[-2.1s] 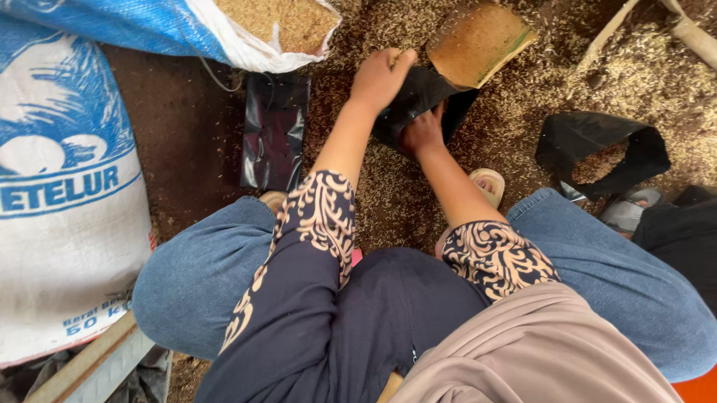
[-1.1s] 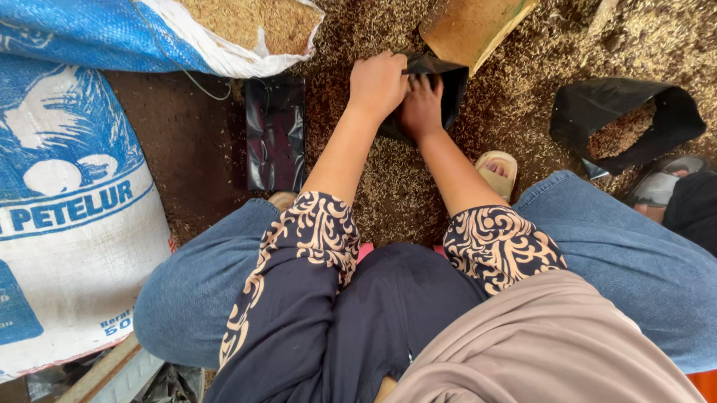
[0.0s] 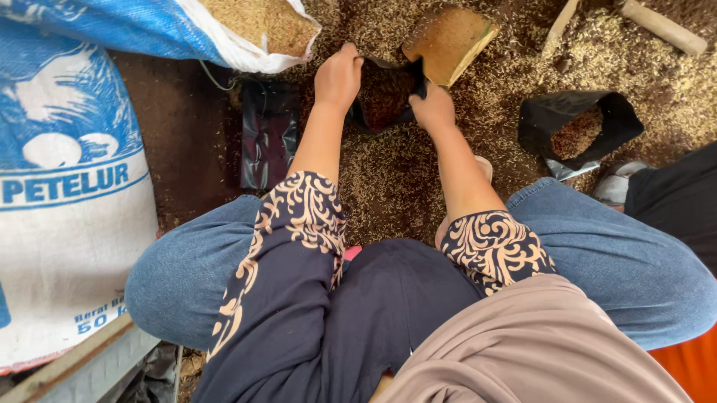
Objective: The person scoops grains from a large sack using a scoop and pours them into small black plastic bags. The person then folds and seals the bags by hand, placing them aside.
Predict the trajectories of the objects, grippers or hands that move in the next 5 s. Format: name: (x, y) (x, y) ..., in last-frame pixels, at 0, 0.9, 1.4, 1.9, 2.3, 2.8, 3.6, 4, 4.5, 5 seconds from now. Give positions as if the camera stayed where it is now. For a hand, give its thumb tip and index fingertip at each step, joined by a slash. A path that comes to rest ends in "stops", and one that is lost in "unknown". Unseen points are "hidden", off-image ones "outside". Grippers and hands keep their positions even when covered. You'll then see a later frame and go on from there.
black plastic planting bag: (387, 94) (360, 81) (384, 80) (378, 81) (378, 85) (390, 82) (390, 82) (390, 82) (370, 98) (359, 108)
yellowish plastic scoop: (451, 45) (451, 45) (451, 45) (451, 45) (451, 45) (457, 47) (437, 52) (442, 39) (434, 47) (385, 51)
left hand: (358, 58)/(351, 61) (301, 92)/(322, 98) (349, 106)/(344, 102) (359, 63)/(334, 48) (343, 78)/(340, 58) (337, 68)/(319, 50) (413, 26)/(400, 19) (395, 13)/(388, 4) (362, 83)/(347, 55) (341, 93)/(330, 81)
right hand: (411, 96)/(420, 85) (338, 111)/(358, 96) (399, 80)/(412, 88) (403, 53)/(422, 35) (412, 86)/(409, 69) (461, 63)/(495, 45) (446, 63)/(465, 31) (454, 54)/(476, 25) (458, 61)/(478, 17) (374, 86)/(416, 35)

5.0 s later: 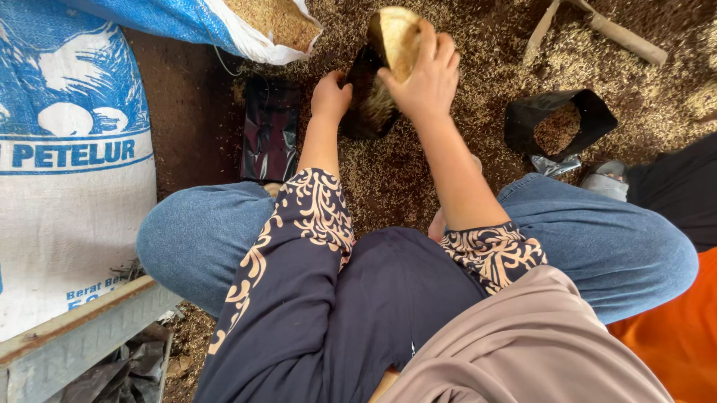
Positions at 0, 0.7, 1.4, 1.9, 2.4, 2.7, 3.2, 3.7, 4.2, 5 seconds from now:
black plastic planting bag: (367, 98) (384, 90) (384, 90) (384, 90) (384, 90) (384, 90) (374, 86) (370, 96) (372, 79) (672, 104)
yellowish plastic scoop: (397, 43) (474, 76) (455, 31) (438, 34) (463, 25) (408, 34) (445, 51) (442, 46) stops
left hand: (350, 84)/(340, 73) (324, 78)/(330, 85) (358, 27)/(341, 20) (406, 13)/(396, 7) (361, 5)/(362, 8) (337, 34)/(343, 43) (351, 98)/(332, 92) (328, 93)/(324, 102) (336, 73)/(337, 79) (399, 53)/(399, 55)
right hand: (385, 76)/(428, 26) (478, 81)/(510, 88) (459, 27)/(495, 11) (446, 26)/(472, 10) (478, 4)/outside (418, 49)/outside (448, 51)/(466, 60) (406, 82)/(418, 70) (419, 72)/(413, 85) (675, 81)/(673, 80)

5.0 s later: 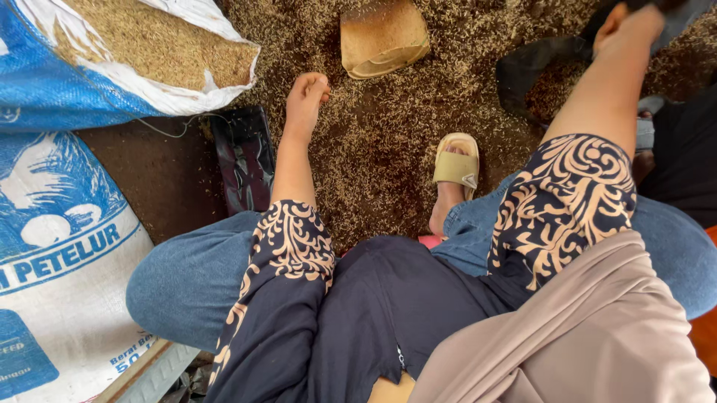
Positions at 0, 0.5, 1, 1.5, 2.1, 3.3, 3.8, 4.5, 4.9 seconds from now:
black plastic planting bag: (661, 20) (624, 38) (624, 38) (624, 38) (624, 38) (624, 38) (624, 38) hidden hidden
yellowish plastic scoop: (383, 39) (383, 39) (383, 39) (383, 39) (383, 39) hidden (332, 165) (317, 119) (302, 170)
black plastic planting bag: (540, 78) (540, 78) (567, 61) (562, 79) (547, 100) stops
stack of flat black plastic bags: (243, 160) (243, 160) (243, 160) (243, 160) (243, 160) (243, 160) (243, 160) (250, 180) (203, 180)
left hand: (322, 80)/(325, 80) (339, 81)/(339, 82) (316, 88)/(317, 87) (317, 99)/(319, 96) (316, 134)/(294, 117) (309, 115)/(304, 106) (297, 171)/(295, 177) (267, 197)/(252, 177) (215, 198)/(175, 176)
right hand: (651, 0)/outside (545, 33)/(559, 14) (616, 60)/(650, 55) (616, 57)/(660, 67) (414, 103)/(442, 93) unknown

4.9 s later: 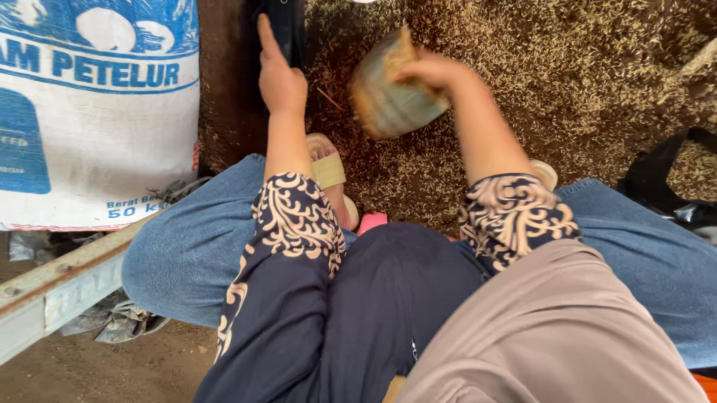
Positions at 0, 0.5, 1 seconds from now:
yellowish plastic scoop: (394, 90) (462, 7) (478, 48)
stack of flat black plastic bags: (280, 39) (292, 56) (312, 65)
left hand: (286, 68)/(261, 18) (305, 90)/(306, 38) (385, 76)/(383, 43)
right hand: (393, 77)/(402, 48) outside (470, 68)/(474, 4)

